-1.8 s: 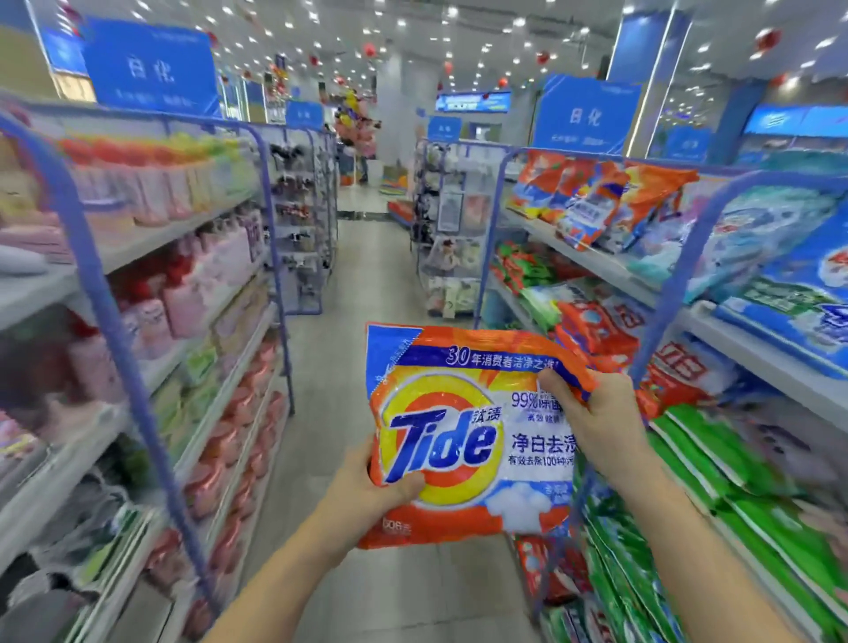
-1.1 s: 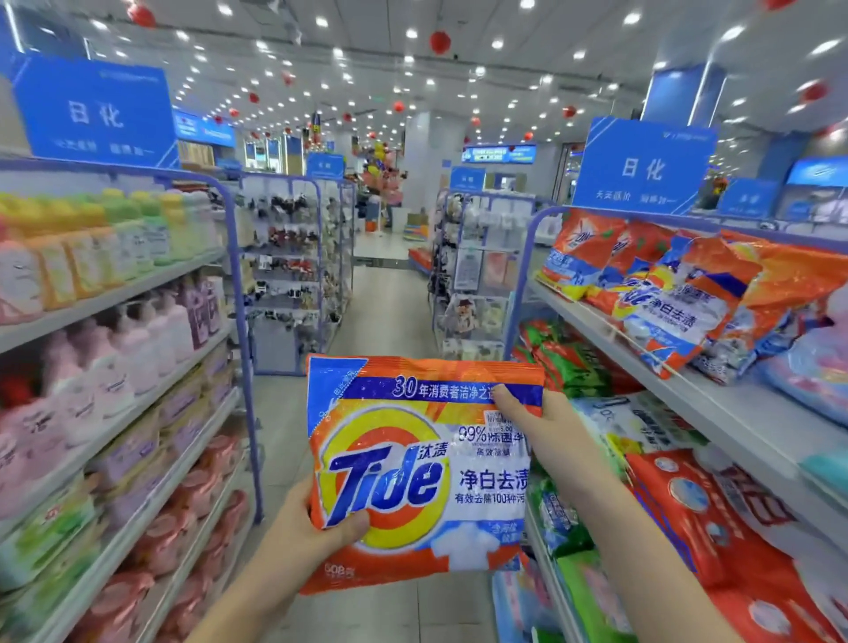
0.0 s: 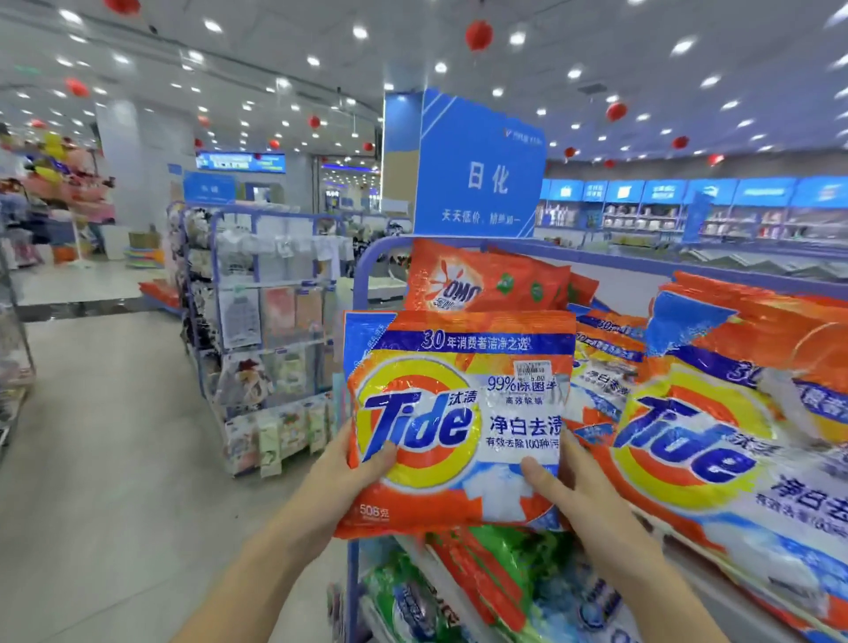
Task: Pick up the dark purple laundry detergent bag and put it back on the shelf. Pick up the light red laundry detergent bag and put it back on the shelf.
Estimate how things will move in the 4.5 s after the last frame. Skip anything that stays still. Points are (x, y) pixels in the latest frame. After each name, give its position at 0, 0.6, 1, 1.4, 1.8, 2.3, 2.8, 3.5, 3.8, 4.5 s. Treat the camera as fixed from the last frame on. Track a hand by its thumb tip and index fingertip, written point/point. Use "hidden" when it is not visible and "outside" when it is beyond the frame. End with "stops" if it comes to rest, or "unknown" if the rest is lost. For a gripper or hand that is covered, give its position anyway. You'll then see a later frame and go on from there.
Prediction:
small orange Tide detergent bag: (457, 422) (546, 359) (544, 386) (550, 382) (519, 375) (501, 370) hidden hidden hidden hidden
left hand: (405, 461)/(394, 418) (502, 351)/(505, 345) (514, 346)/(516, 350) (508, 340)/(515, 346) (495, 344)/(494, 314) (535, 472)/(525, 473) unknown
right hand: (520, 464)/(516, 411) (551, 388)/(581, 366) (585, 391)/(627, 368) (585, 382)/(642, 367) (574, 385)/(616, 361) outside unknown

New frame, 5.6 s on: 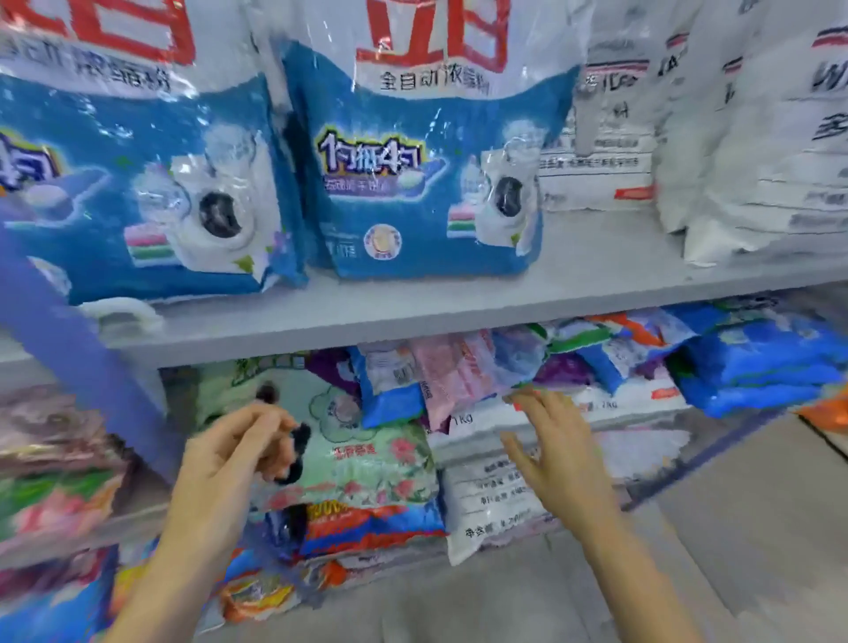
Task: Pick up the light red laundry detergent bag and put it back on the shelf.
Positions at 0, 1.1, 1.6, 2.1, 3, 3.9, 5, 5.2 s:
pink and light blue OMO detergent bag: (460, 371) (487, 431) (355, 509) (268, 518) (182, 518) outside hidden hidden
left hand: (273, 414)/(297, 435) (302, 475)/(306, 480) (202, 514)/(273, 422) outside outside unknown
right hand: (505, 440)/(509, 405) (533, 348)/(552, 388) unknown

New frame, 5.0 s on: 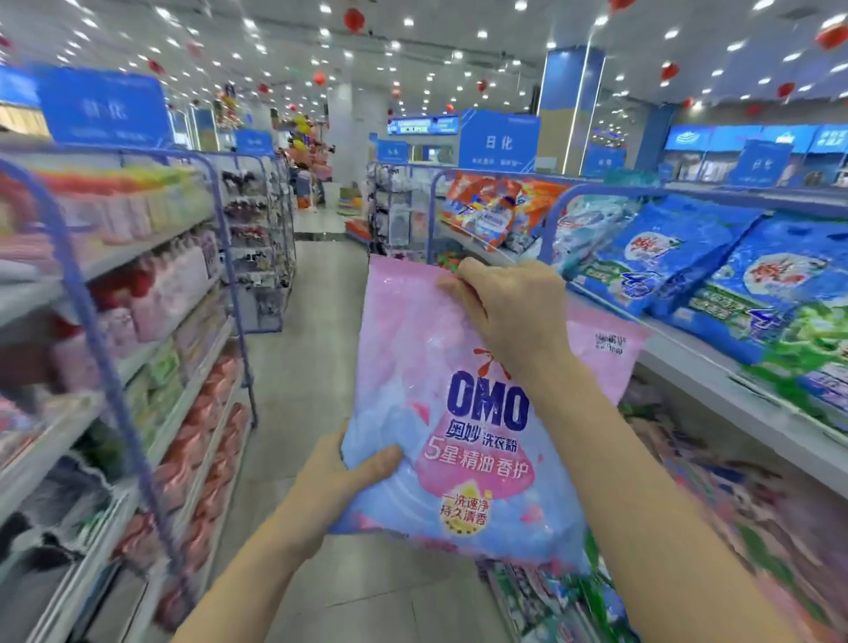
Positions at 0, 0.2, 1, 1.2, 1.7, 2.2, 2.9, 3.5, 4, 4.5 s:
pink and light blue OMO detergent bag: (480, 414) (416, 356) (381, 256) (376, 242) (416, 221) (487, 208) (542, 233) (560, 230) stops
left hand: (403, 462)/(402, 438) (365, 387)/(365, 375) (356, 271)/(355, 270) (357, 251)/(352, 257) (390, 231)/(397, 233) (464, 217)/(471, 216) (526, 231)/(536, 225) (543, 216)/(551, 224) stops
right hand: (446, 275)/(477, 294) (429, 247)/(432, 247) (418, 261)/(411, 262) (408, 247)/(404, 246) (434, 224)/(434, 225) (496, 215)/(501, 217) (556, 237)/(560, 227) (577, 227)/(591, 226) (567, 223)/(586, 219) (552, 234)/(579, 221)

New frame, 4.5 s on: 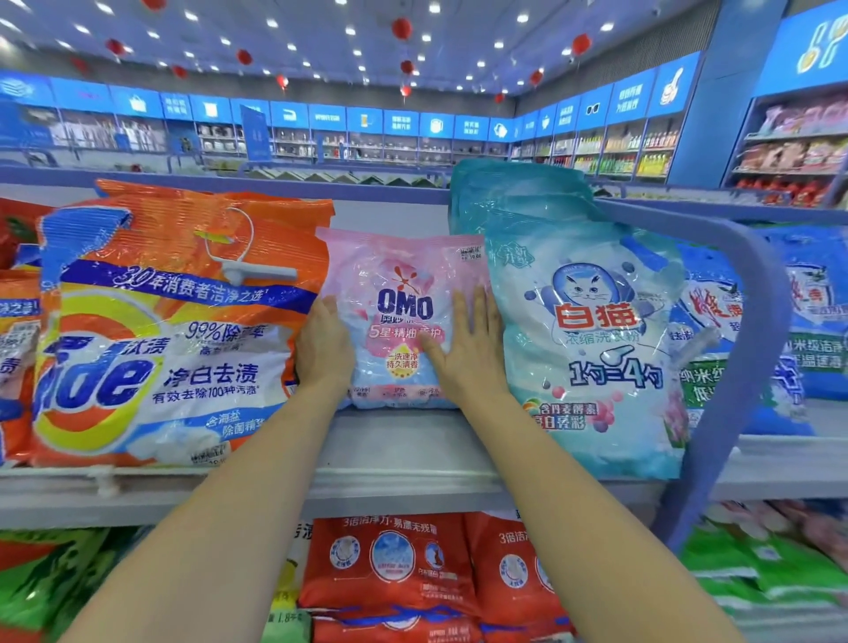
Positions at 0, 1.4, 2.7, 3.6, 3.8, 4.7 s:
left hand: (325, 300)/(331, 303) outside outside outside outside outside

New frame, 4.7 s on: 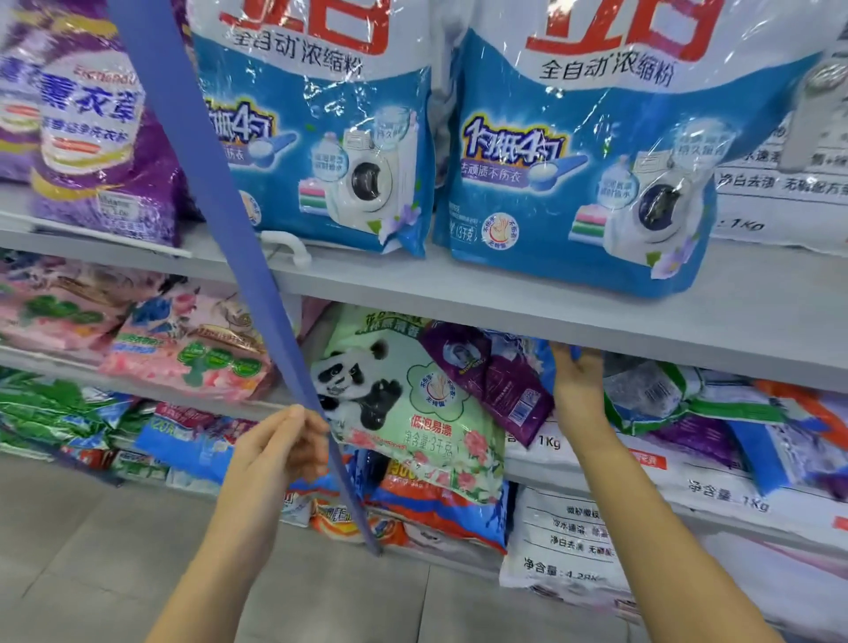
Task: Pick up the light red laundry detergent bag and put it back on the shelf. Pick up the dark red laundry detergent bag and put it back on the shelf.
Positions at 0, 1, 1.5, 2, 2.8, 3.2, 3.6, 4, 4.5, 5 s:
blue Diao brand detergent bag: (546, 361) (522, 405) (449, 325) (443, 353) (402, 242) (169, 258) outside outside outside (36, 64)
left hand: (304, 407)/(331, 435) (410, 391)/(471, 383) (430, 363)/(385, 290) (441, 340)/(418, 308) (326, 430)/(329, 336) outside outside outside outside outside
right hand: (549, 343)/(553, 357) (691, 429)/(613, 405) (658, 390)/(678, 340) (481, 247)/(519, 229) outside outside unknown

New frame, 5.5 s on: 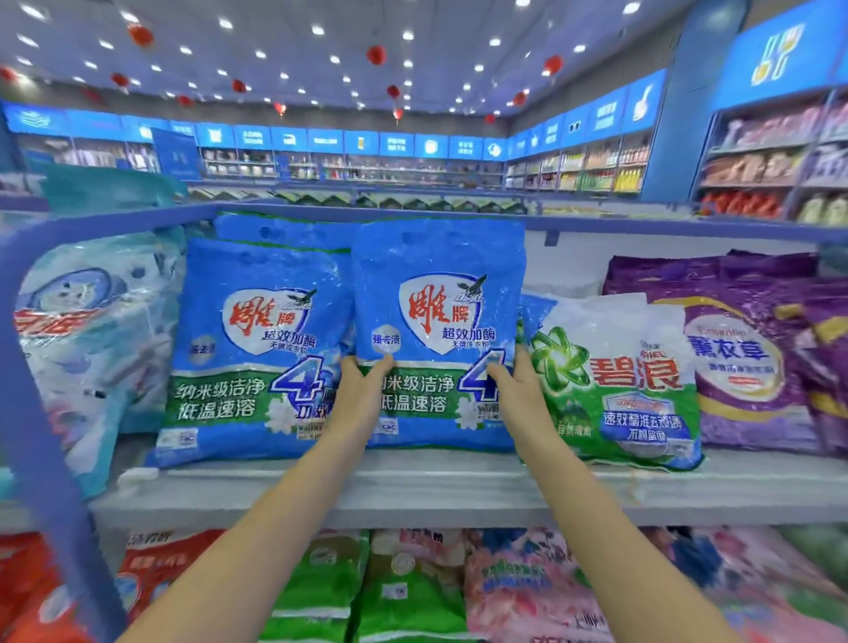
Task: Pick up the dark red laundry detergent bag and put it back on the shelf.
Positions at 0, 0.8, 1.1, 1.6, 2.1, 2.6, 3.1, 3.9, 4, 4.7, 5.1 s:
blue Diao brand detergent bag: (437, 334) (410, 320) (410, 320) hidden hidden hidden hidden hidden hidden hidden hidden
left hand: (388, 350)/(372, 349) (481, 410)/(479, 393) (604, 535)/(632, 556) outside outside outside outside outside outside outside outside
right hand: (489, 363)/(490, 342) (795, 492)/(769, 488) outside unknown

